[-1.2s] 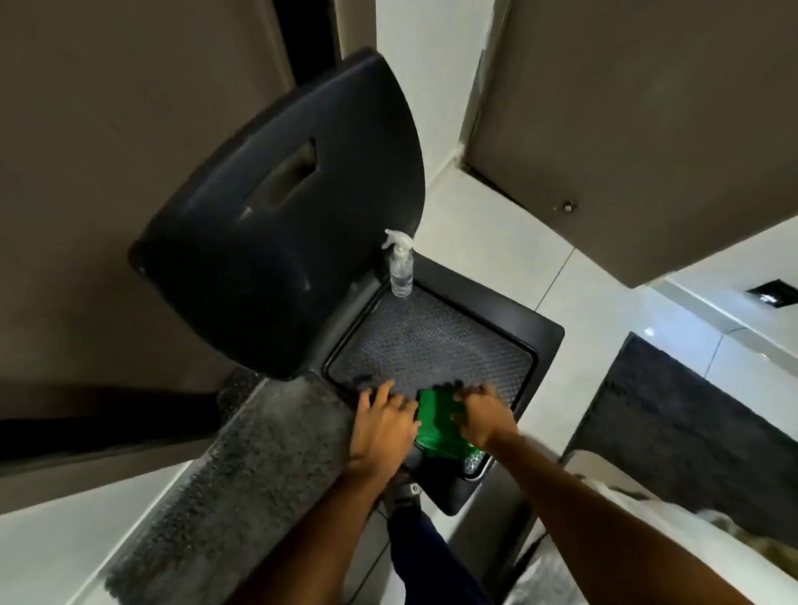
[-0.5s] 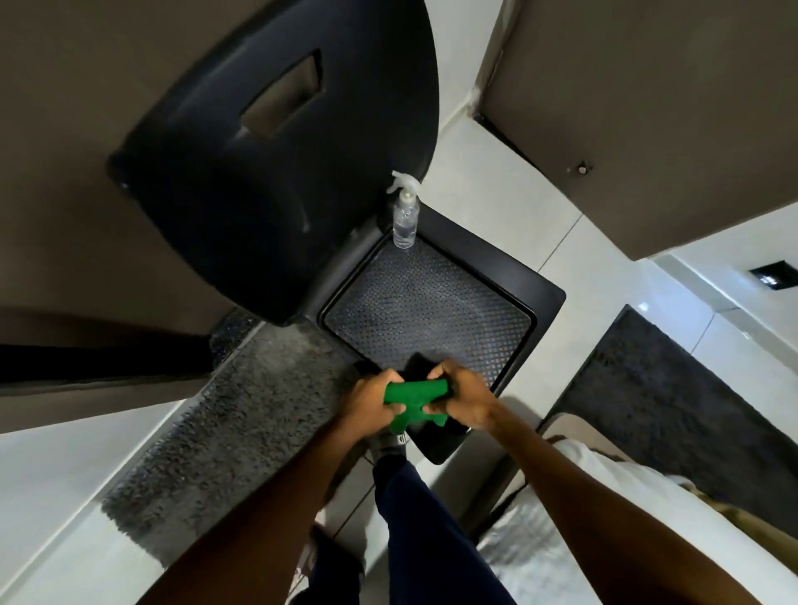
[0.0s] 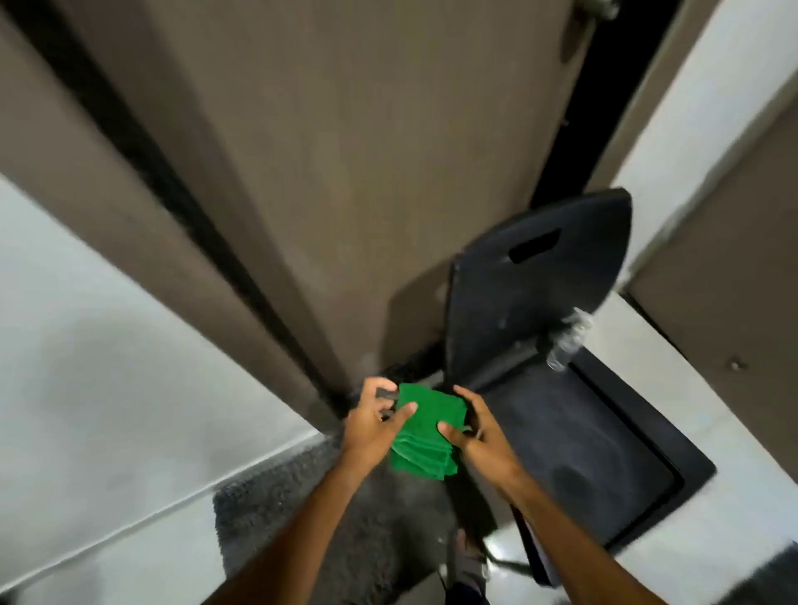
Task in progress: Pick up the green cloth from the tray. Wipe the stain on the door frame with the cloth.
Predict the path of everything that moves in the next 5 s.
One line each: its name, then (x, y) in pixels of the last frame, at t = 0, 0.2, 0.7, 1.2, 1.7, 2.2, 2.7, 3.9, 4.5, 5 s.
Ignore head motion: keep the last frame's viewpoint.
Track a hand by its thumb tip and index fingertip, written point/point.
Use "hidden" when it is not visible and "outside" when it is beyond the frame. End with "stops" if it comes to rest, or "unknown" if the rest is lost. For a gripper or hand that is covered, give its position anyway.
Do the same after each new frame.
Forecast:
folded green cloth: (426, 429) (326, 373) hidden hidden hidden hidden hidden hidden hidden hidden
left hand: (413, 411)/(398, 394) (304, 378)/(306, 342) unknown
right hand: (441, 432)/(451, 394) (346, 374)/(347, 338) unknown

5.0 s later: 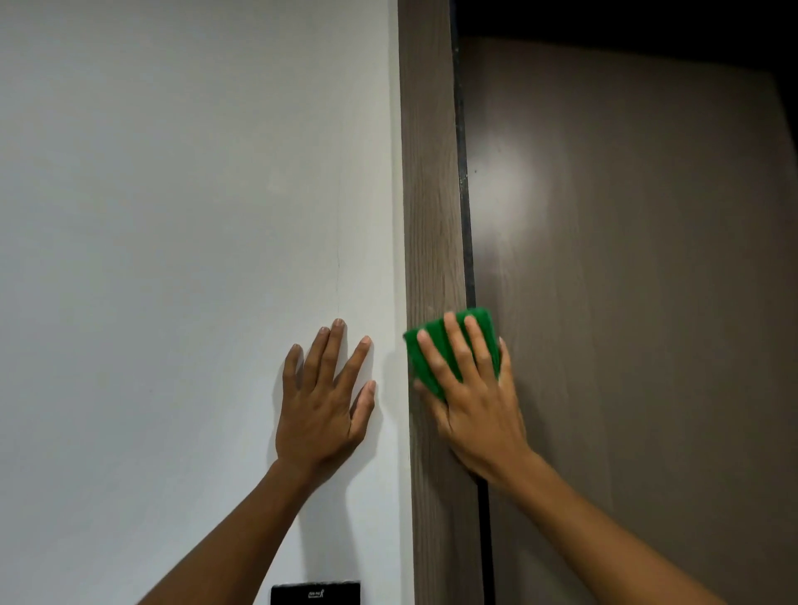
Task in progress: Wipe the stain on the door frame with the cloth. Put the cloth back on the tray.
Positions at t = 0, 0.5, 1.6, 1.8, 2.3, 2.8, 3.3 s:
folded green cloth: (453, 352) (468, 306) (458, 492) (463, 567) outside outside outside
left hand: (369, 385)/(359, 337) (370, 385)/(361, 336) (379, 521)/(365, 463) (377, 521)/(364, 464) outside outside outside
right hand: (420, 381)/(427, 328) (439, 335)/(445, 284) (418, 523)/(431, 470) (420, 603)/(433, 541) outside outside outside

